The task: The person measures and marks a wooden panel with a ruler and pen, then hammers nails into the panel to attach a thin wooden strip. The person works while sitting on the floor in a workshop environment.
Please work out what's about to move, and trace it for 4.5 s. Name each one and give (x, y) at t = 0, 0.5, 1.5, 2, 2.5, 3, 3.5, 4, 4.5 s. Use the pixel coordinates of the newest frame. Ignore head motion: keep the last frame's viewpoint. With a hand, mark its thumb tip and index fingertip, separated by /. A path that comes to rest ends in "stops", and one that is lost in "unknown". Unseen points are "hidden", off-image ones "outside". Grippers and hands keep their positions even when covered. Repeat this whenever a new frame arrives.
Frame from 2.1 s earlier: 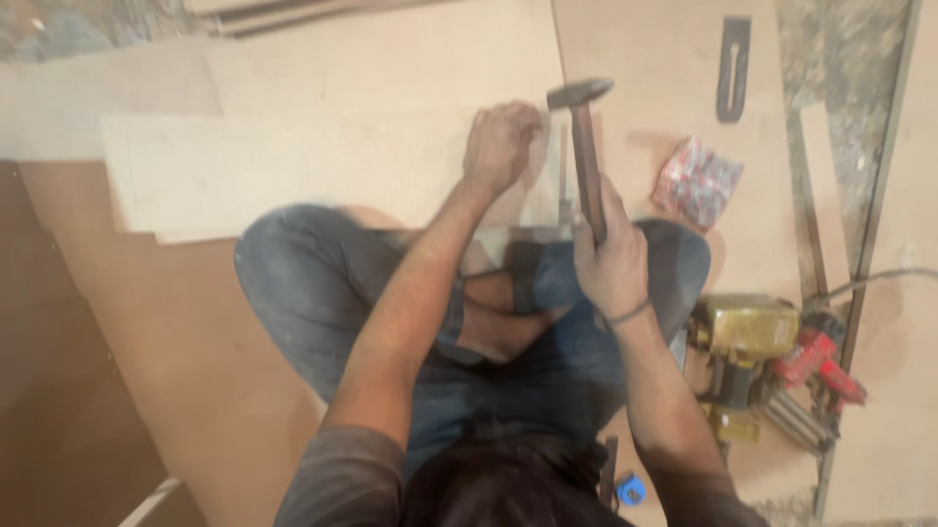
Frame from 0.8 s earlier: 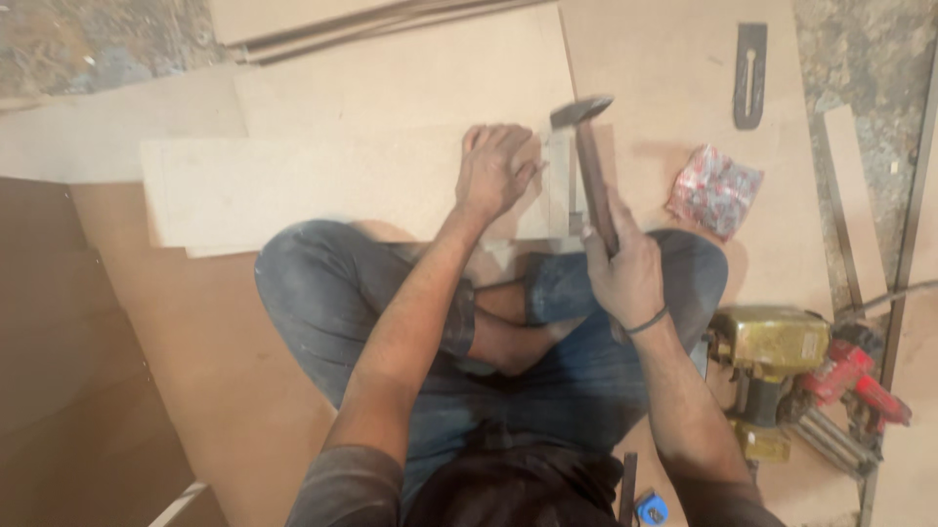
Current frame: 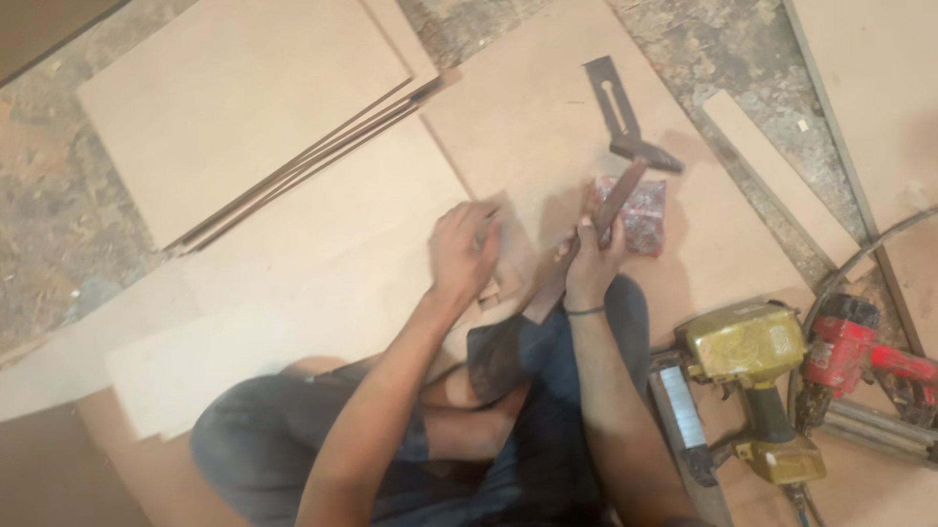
hammer with wooden handle: (611, 205) (611, 200) (577, 211) (570, 214) (568, 215) (568, 217) (566, 215) (558, 209) (477, 267)
left hand: (494, 224)/(491, 213) (580, 103)/(575, 93) (431, 242)/(435, 237) (432, 240)/(435, 235) (434, 238)/(436, 235) stops
right hand: (582, 218)/(590, 207) (578, 215)/(590, 204) (551, 223)/(562, 219) (549, 217)/(557, 221) (547, 220)/(554, 223) (547, 220)/(554, 223) (546, 221)/(554, 224) (537, 236)/(548, 224) (494, 313)/(491, 266)

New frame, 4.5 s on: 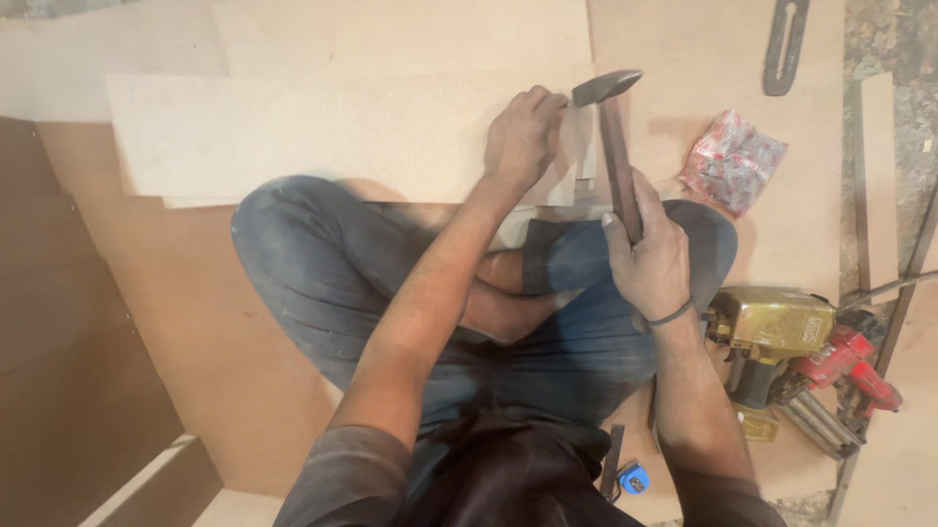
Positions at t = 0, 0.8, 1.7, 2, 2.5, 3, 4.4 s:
hammer with wooden handle: (617, 158) (607, 161) (621, 182) (631, 175) (619, 141) (600, 156) (626, 150)
left hand: (558, 115)/(564, 103) (559, 113)/(563, 105) (550, 121)/(554, 106) (537, 136)/(541, 109) stops
right hand: (609, 213)/(634, 164) (595, 212)/(620, 165) (603, 238)/(629, 189) (611, 232)/(631, 179) (605, 203)/(631, 151) (593, 213)/(614, 160) (606, 216)/(628, 168)

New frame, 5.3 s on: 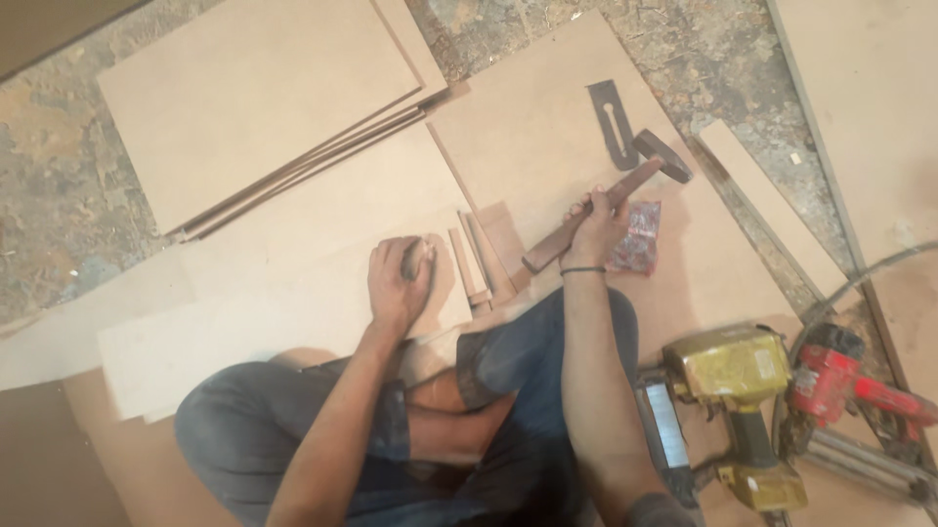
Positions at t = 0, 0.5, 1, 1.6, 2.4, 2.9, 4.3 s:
hammer with wooden handle: (623, 187) (574, 174) (636, 216) (614, 203) (598, 188) (538, 240) (521, 253)
left hand: (429, 253)/(419, 240) (442, 243)/(432, 230) (539, 178)/(533, 175) (587, 92)/(583, 83) (546, 144)/(552, 130) (417, 314)/(417, 308) (450, 270)/(446, 266)
right hand: (597, 189)/(605, 188) (567, 184)/(566, 186) (619, 208)/(623, 206) (595, 201)/(600, 198) (580, 181)/(580, 189) (505, 264)/(524, 247) (488, 283)/(511, 257)

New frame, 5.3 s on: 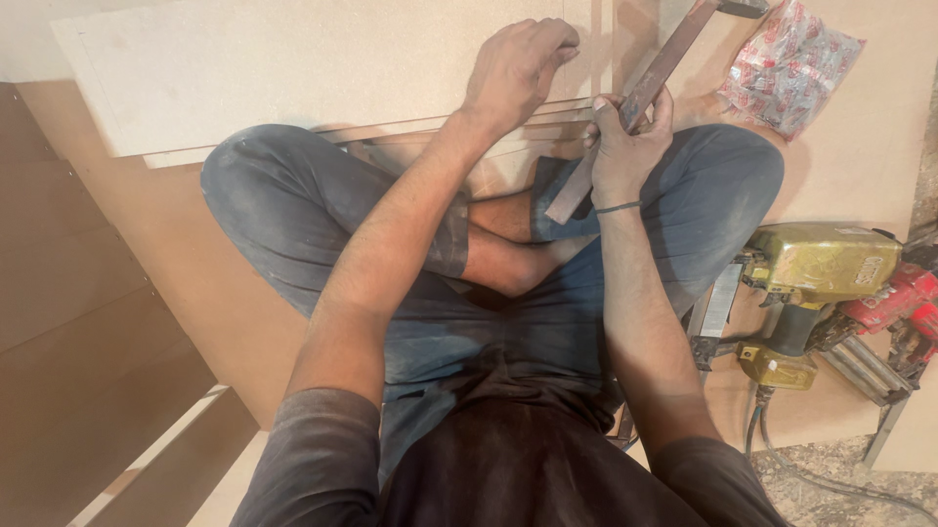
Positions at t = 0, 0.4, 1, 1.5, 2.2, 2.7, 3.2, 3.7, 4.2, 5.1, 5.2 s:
hammer with wooden handle: (660, 70) (662, 69) (662, 67) (665, 69) (667, 124) (669, 120) (667, 121) (673, 118) (644, 112) (625, 133) (652, 141)
right hand: (600, 99)/(636, 76) (601, 100)/(637, 76) (601, 100)/(638, 77) (606, 114)/(646, 82) (612, 161)/(655, 127) (613, 159)/(653, 124) (611, 160)/(650, 126) (612, 169)/(662, 125) (614, 183)/(648, 132) (606, 191)/(643, 144) (615, 209)/(653, 160)

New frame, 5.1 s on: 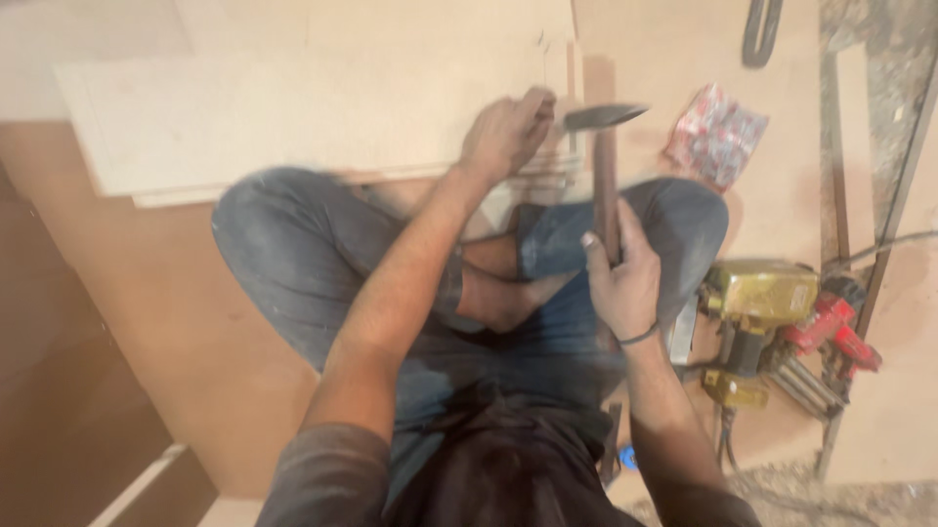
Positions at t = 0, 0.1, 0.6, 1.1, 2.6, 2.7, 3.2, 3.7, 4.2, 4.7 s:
hammer with wooden handle: (605, 183) (626, 190) (579, 295) (613, 195) (618, 200) (618, 195) (593, 178) (609, 176) (599, 231) (600, 240)
left hand: (546, 121)/(550, 97) (542, 123)/(549, 97) (545, 124)/(548, 118) (548, 120)/(549, 118) (537, 126)/(540, 116) (522, 125)/(527, 107) (508, 113)/(508, 94) (508, 111)/(507, 96) (500, 105)/(484, 52) (477, 101)/(429, 55)
right hand: (591, 231)/(620, 192) (599, 246)/(627, 205) (557, 344)/(576, 305) (603, 277)/(602, 269) (603, 268)/(614, 262) (603, 266)/(612, 261) (600, 241)/(617, 235) (601, 243)/(616, 233) (584, 287)/(589, 289) (579, 290)/(575, 286)

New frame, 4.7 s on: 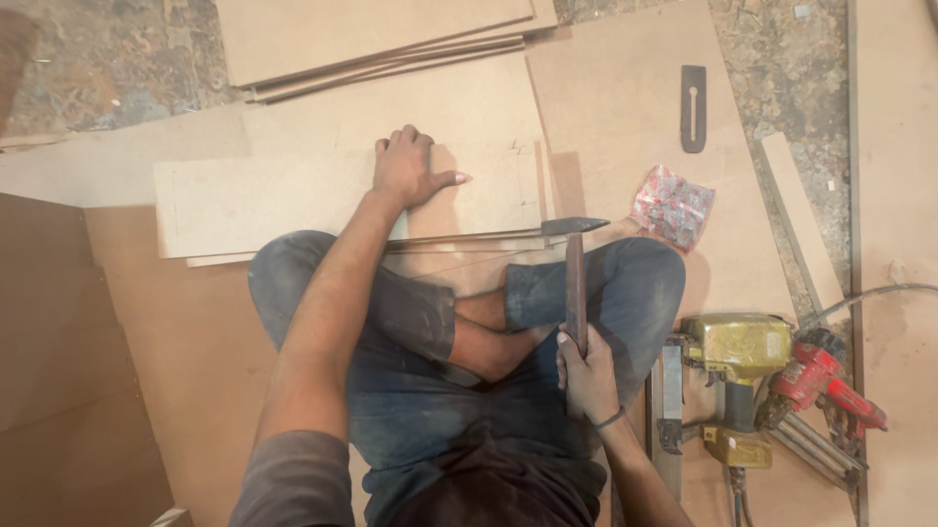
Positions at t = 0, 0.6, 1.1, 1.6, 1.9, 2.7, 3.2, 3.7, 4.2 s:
hammer with wooden handle: (576, 290) (570, 285) (592, 283) (686, 163) (629, 151) (575, 161) (613, 117) (710, 172) (624, 156)
long pale wooden panel: (349, 198) (352, 218) (395, 26) (381, 177) (409, 183) (385, 168) (376, 200) (399, 180) (399, 180)
left hand: (464, 181)/(427, 149) (419, 273)/(445, 175) (410, 130)/outside (220, 95)/(267, 98) (275, 126)/(290, 145) (419, 180)/(385, 125) (379, 207)/(347, 157) (600, 152)/(595, 124) (583, 171)/(572, 151)
right hand: (561, 335)/(558, 333) (553, 331)/(553, 325) (560, 326)/(565, 319) (574, 227)/(621, 198) (561, 210)/(594, 189) (544, 214)/(572, 209) (594, 160)/(598, 168) (676, 161)/(673, 174) (612, 166)/(614, 174)

